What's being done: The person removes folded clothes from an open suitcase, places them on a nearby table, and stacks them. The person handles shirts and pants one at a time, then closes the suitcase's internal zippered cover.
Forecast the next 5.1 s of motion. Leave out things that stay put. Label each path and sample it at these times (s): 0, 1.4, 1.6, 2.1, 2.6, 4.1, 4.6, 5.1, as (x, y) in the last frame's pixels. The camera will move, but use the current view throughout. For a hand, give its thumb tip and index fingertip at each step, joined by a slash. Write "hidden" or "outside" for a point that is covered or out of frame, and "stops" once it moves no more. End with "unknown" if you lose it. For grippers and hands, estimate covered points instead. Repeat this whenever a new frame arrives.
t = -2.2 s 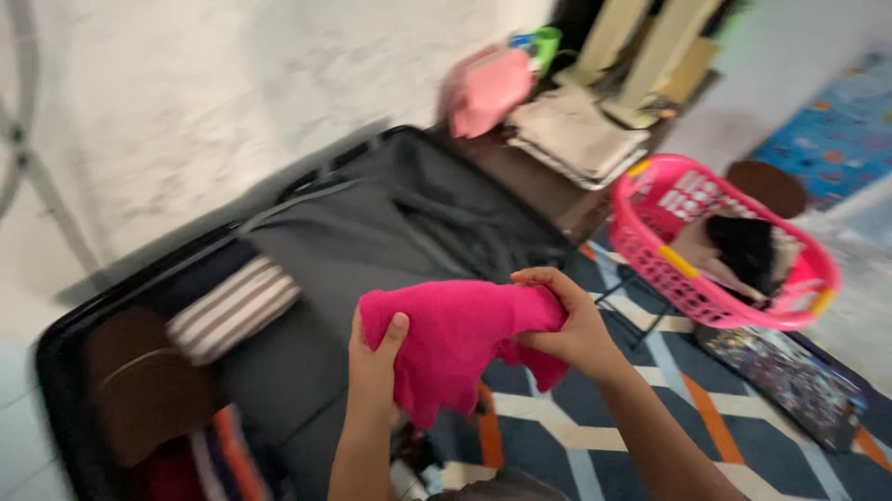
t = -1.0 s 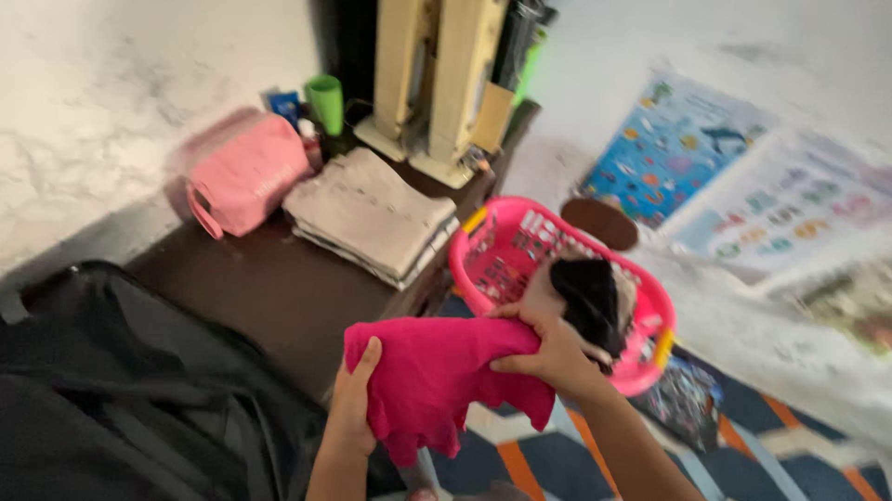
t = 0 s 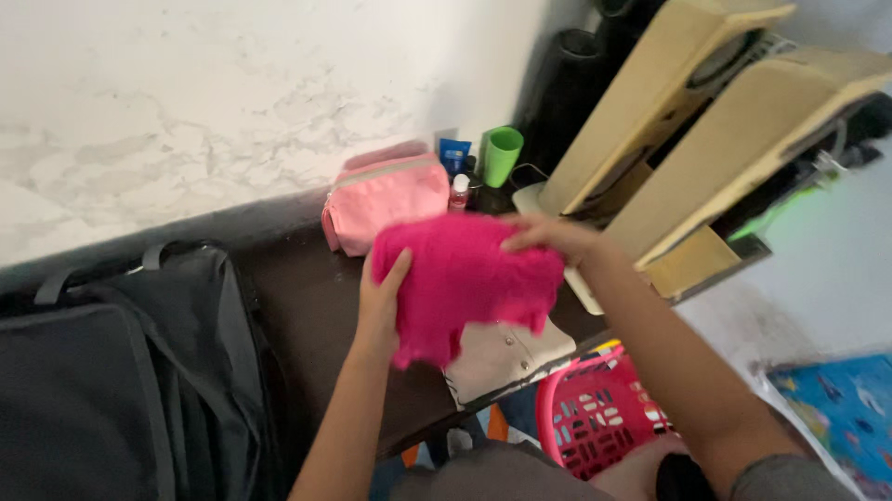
bright pink shirt: (464, 278) (488, 261) (492, 244) (484, 254) (482, 258) (412, 286) stops
left hand: (407, 255)/(392, 239) (456, 288)/(442, 294) (463, 247)/(443, 238) (459, 288)/(455, 292) (467, 285)/(441, 263) (470, 259)/(440, 247) (299, 401)/(294, 378) outside
right hand: (505, 248)/(486, 234) (559, 300)/(533, 290) (549, 269)/(530, 258) (548, 295)/(528, 285) (536, 247)/(528, 233) (474, 249)/(475, 222) (338, 334)/(309, 341) outside

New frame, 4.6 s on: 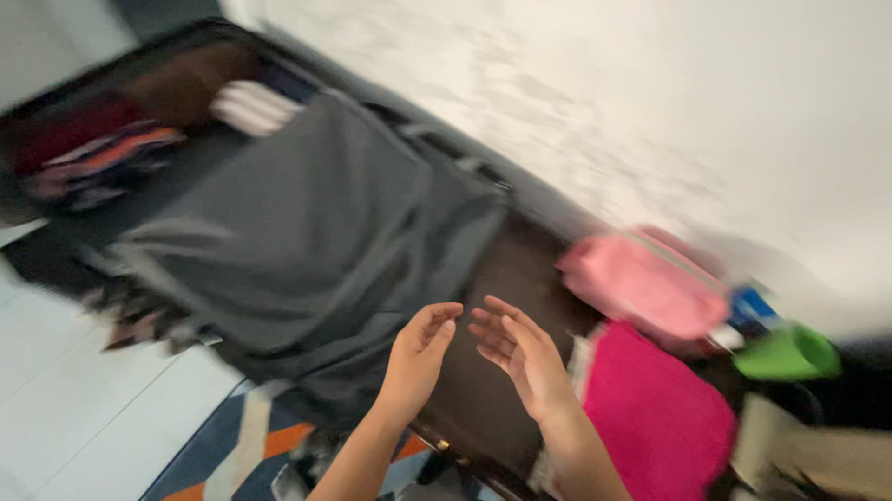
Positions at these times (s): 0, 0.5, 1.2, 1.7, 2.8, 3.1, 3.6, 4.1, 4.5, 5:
white and taupe striped shirt: (258, 109) (258, 109) (258, 109) (258, 109) (262, 100) (248, 95) (185, 72) (178, 138) (163, 318) outside
left hand: (450, 321)/(461, 308) (107, 311)/(130, 295) (18, 178)/(39, 171) (136, 81)/(157, 86) (228, 87)/(241, 98) (220, 70)/(241, 85) (153, 36)/(213, 72) (154, 77)/(214, 111) (185, 230)/(232, 260) (176, 439)/(252, 456)
right hand: (509, 317)/(490, 301) (195, 286)/(189, 274) (120, 160)/(125, 150) (196, 96)/(208, 94) (258, 121)/(285, 85) (247, 107)/(259, 81) (128, 53)/(176, 48) (112, 143)/(213, 187) (40, 388)/(153, 380) outside

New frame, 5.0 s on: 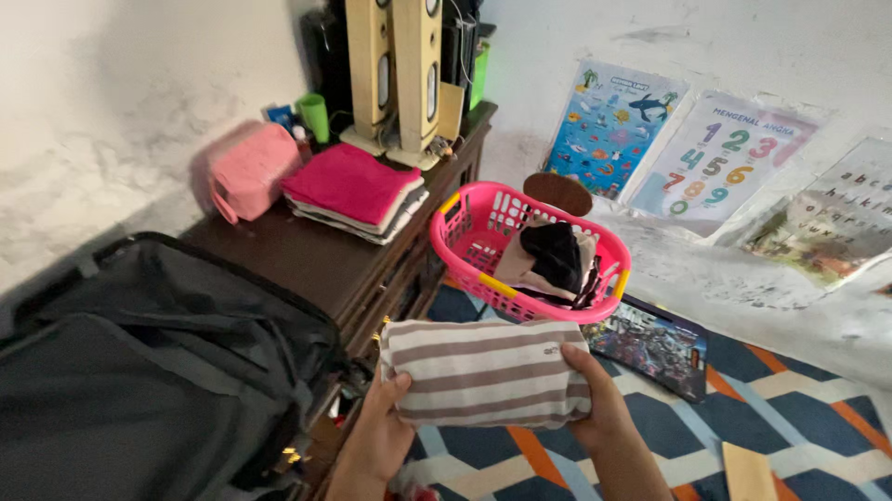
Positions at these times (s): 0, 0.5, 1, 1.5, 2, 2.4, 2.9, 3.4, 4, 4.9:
white and taupe striped shirt: (484, 373) (521, 302) (463, 246) (407, 199) (368, 147) (343, 125) (346, 141) (350, 143) (357, 143) (347, 121)
left hand: (401, 372)/(408, 342) (473, 277)/(461, 272) (418, 225)/(402, 241) (376, 184)/(370, 202) (359, 129)/(343, 150) (341, 119)/(311, 121) (353, 143)/(322, 142) (369, 161)/(332, 160) (374, 160)/(363, 170) (344, 127)/(326, 130)
right hand: (571, 350)/(545, 339) (581, 268)/(560, 260) (503, 200)/(489, 213) (430, 146)/(421, 165) (387, 104)/(379, 114) (357, 86)/(350, 93) (360, 108)/(354, 107) (388, 124)/(378, 116) (406, 129)/(400, 129) (373, 101)/(361, 99)

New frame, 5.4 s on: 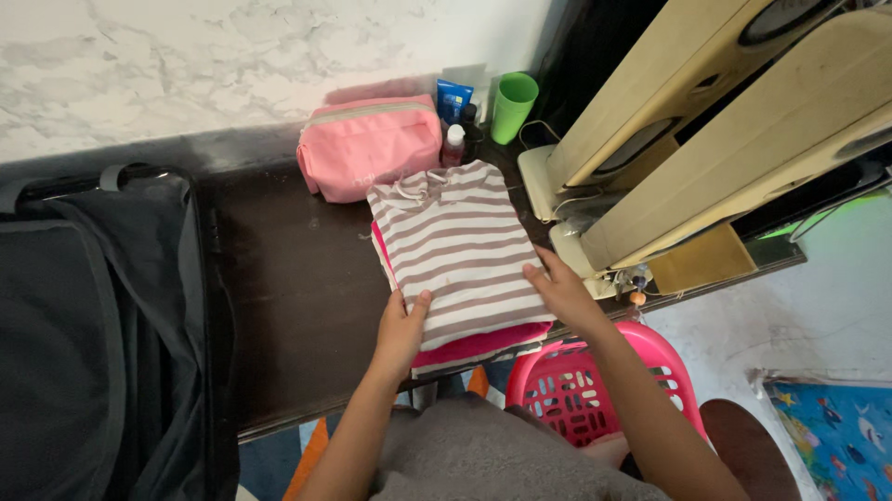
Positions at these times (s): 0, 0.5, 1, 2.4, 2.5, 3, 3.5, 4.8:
white and taupe striped shirt: (457, 255) (445, 232) stops
left hand: (425, 292)/(419, 286) (435, 287)/(398, 255) (472, 280)/(447, 247) outside outside outside outside outside
right hand: (526, 268)/(529, 248) (516, 271)/(542, 226) (479, 279)/(486, 244) outside outside outside outside outside

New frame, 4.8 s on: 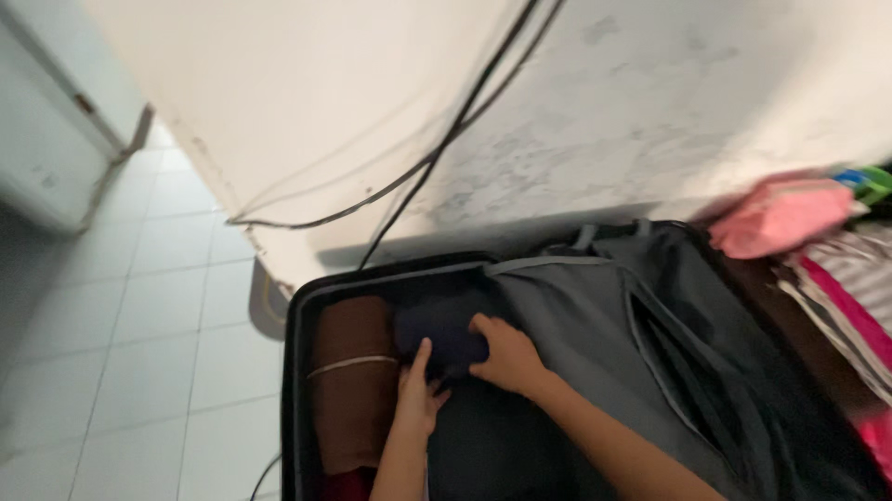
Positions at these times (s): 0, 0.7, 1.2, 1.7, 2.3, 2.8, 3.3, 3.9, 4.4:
navy blue shirt: (446, 331) (641, 426) outside outside outside outside outside outside outside
left hand: (427, 341)/(418, 354) (557, 353)/(577, 361) (882, 499)/outside outside outside outside outside (886, 236)/(889, 222) outside/(859, 257)
right hand: (471, 367)/(473, 330) (800, 462)/(759, 419) outside outside outside outside outside outside outside

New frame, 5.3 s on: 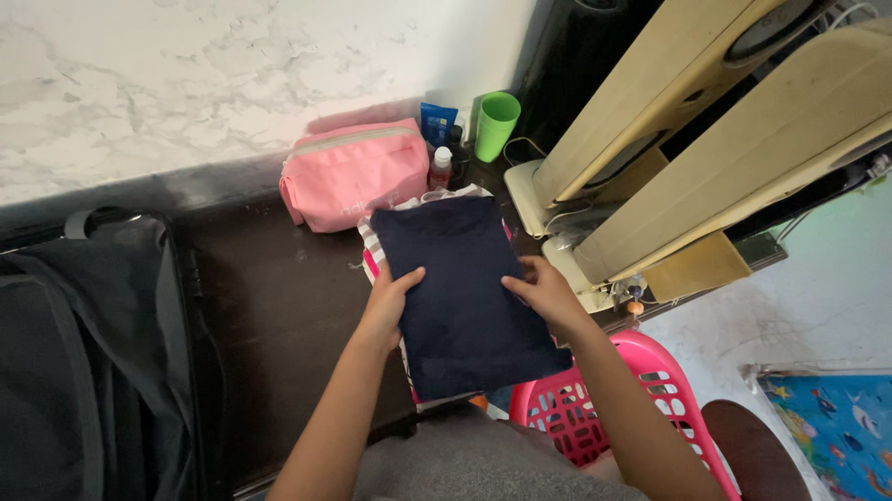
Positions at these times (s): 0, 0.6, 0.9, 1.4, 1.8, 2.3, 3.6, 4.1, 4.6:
navy blue shirt: (463, 295) (461, 267) (463, 270) (468, 273) (468, 273) (468, 273) hidden hidden hidden
left hand: (422, 272)/(411, 249) (425, 288)/(388, 272) (455, 358)/(393, 291) (473, 301)/(437, 255) (489, 308)/(460, 271) (303, 373)/(248, 360) outside outside outside
right hand: (506, 280)/(514, 261) (510, 279)/(523, 248) (527, 332)/(537, 272) (500, 280)/(513, 240) (492, 294)/(496, 258) (405, 303)/(391, 273) outside outside outside

